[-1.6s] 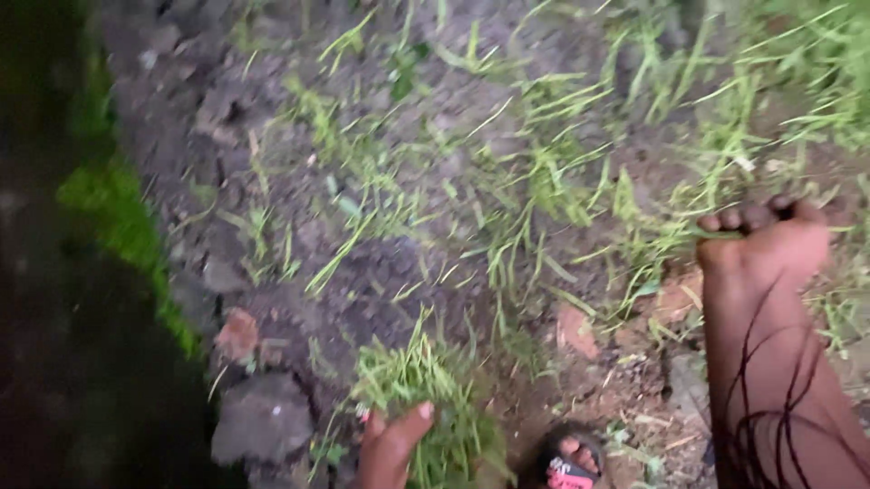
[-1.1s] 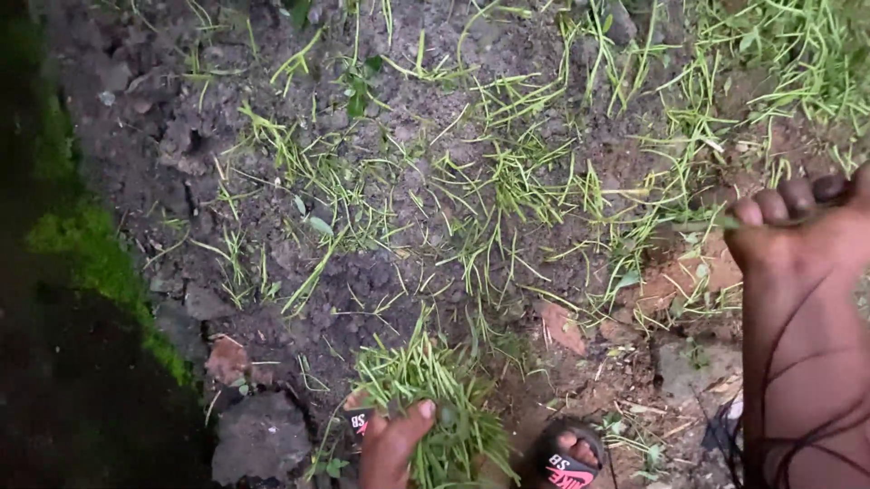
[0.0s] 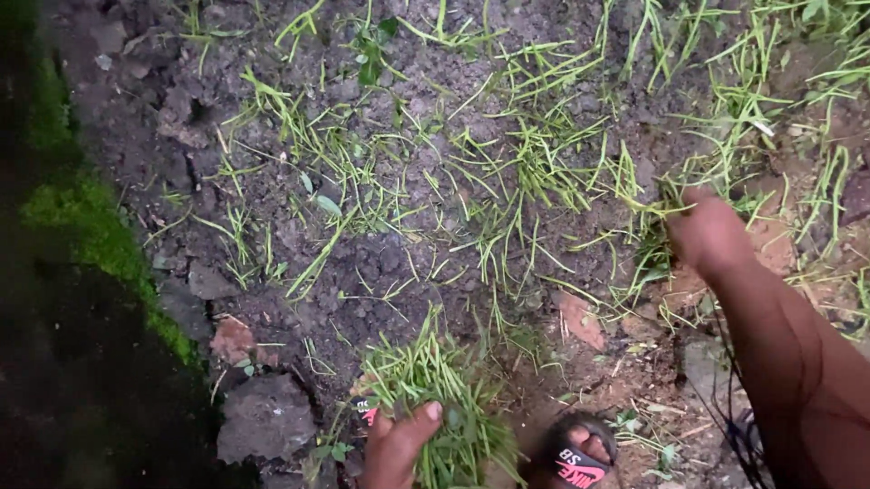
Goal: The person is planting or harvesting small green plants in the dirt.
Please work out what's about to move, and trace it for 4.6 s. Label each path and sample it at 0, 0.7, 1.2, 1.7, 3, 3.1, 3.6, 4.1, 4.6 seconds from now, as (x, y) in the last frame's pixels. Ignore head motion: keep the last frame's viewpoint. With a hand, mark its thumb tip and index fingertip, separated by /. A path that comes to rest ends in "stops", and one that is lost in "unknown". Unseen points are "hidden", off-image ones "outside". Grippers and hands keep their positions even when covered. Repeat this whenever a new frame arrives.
bunch of green plant stems: (440, 403) (449, 407) (435, 408) (419, 409) (427, 413) (422, 404) (424, 412) (439, 410) (422, 414)
left hand: (431, 408)/(428, 391) (437, 456)/(432, 431) unknown
right hand: (667, 220)/(671, 205) (676, 198)/(681, 193) (657, 215)/(669, 223) (714, 243)/(716, 243) (686, 156)/(697, 162) (703, 144)/(702, 150) (712, 144)/(706, 138) (652, 142)/(672, 131) (653, 165)/(672, 162)

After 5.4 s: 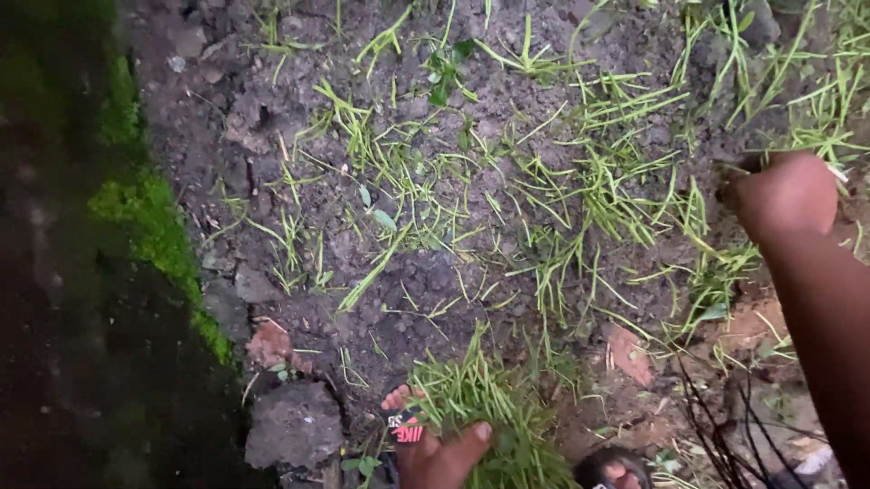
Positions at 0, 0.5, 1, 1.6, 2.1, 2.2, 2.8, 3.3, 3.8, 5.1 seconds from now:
bunch of green plant stems: (485, 421) (480, 419) (497, 420) (505, 427) (522, 432) (518, 429) (512, 427) (477, 438) (481, 431) (489, 430)
left hand: (479, 437)/(449, 390) (478, 432)/(458, 385) (491, 433)/(458, 373) (502, 434)/(463, 377) (516, 452)/(506, 411) (515, 446)/(509, 408) (505, 441)/(482, 388) (476, 442)/(440, 387) (474, 436)/(454, 385) (478, 432)/(413, 380)
right hand: (726, 180)/(746, 175) (786, 181)/(766, 179) (823, 228)/(831, 233) (793, 258)/(818, 267) (789, 258)/(798, 243) (782, 249)/(794, 229) (765, 278)/(759, 294) (693, 222)/(709, 225) (704, 259)/(711, 250) (693, 289)/(705, 287)

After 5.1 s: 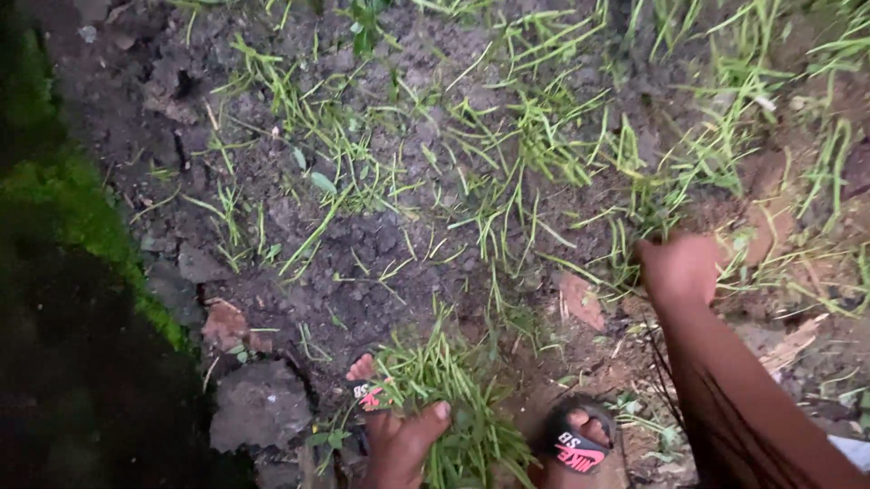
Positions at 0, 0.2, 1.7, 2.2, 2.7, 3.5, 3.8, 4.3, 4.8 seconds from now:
left hand: (437, 410)/(369, 366) (445, 421)/(384, 365) (447, 417)/(393, 364) (453, 422)/(405, 369) (442, 419)/(376, 369) (445, 427)/(432, 382) (440, 425)/(405, 372) (437, 436)/(414, 388) (441, 431)/(421, 386)
right hand: (640, 246)/(652, 243) (630, 243)/(648, 254) (564, 247)/(569, 249) (582, 287)/(587, 272) (579, 286)/(598, 271) (630, 264)/(637, 265) (560, 301)/(566, 305) (557, 253)/(558, 265) (586, 262)/(577, 273)

